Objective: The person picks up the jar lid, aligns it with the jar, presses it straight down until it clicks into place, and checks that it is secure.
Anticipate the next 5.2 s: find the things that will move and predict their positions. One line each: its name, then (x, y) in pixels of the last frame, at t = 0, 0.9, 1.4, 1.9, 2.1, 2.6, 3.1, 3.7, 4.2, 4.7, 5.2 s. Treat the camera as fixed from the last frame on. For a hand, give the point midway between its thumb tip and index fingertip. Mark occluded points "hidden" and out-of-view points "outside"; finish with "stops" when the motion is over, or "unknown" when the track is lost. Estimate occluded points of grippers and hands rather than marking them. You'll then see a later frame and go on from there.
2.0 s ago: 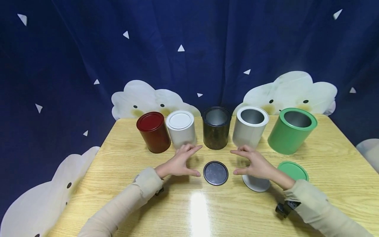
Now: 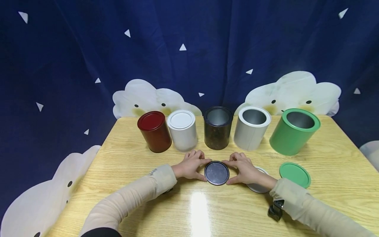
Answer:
black round lid: (217, 173) (218, 170) (219, 167) (219, 165) (220, 163) (220, 160) (220, 156) (220, 153) (219, 143) (219, 131) (219, 122)
left hand: (212, 171) (212, 167) (213, 165) (213, 163) (213, 161) (212, 158) (213, 156) (213, 152) (211, 143) (212, 131) (212, 122)
right hand: (225, 172) (226, 169) (227, 167) (229, 165) (229, 164) (230, 161) (230, 157) (230, 153) (230, 144) (229, 132) (229, 123)

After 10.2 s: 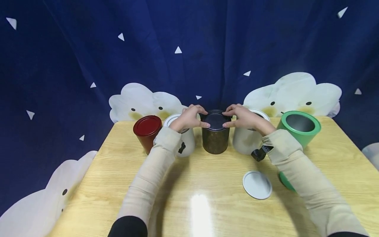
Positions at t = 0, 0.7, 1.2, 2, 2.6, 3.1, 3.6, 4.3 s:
left hand: (210, 120) (211, 117) (211, 118) (224, 148) (230, 161) (238, 172) (245, 180) (249, 183)
right hand: (225, 119) (227, 117) (236, 120) (254, 144) (267, 163) (270, 176) (268, 181) (265, 183)

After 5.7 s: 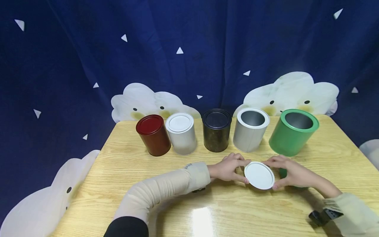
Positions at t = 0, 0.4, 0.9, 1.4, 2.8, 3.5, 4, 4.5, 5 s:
white round lid: (259, 175) (260, 172) (260, 166) (258, 159) (262, 125) (258, 113) (256, 111) (254, 113) (253, 115)
left hand: (251, 171) (252, 169) (251, 164) (248, 157) (252, 124) (247, 112) (247, 110) (246, 112) (245, 114)
right hand: (268, 175) (268, 172) (268, 167) (267, 161) (274, 127) (268, 114) (265, 112) (263, 113) (262, 115)

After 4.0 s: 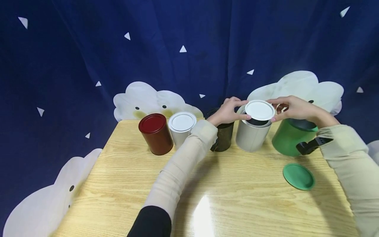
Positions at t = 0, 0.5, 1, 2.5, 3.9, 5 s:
white round lid: (260, 110) (258, 112) (257, 115) (256, 117) stops
left hand: (250, 110) (249, 111) (249, 114) (249, 117) (251, 118) (256, 118)
right hand: (269, 112) (266, 113) (266, 115) (265, 117) (266, 118) (279, 122)

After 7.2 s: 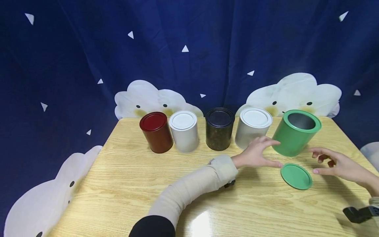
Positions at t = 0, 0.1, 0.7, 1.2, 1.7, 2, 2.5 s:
left hand: (282, 154) (282, 155) (288, 163) (288, 168) (289, 175) stops
right hand: (310, 160) (310, 161) (309, 170) (305, 175) (304, 176) (303, 176) (301, 175)

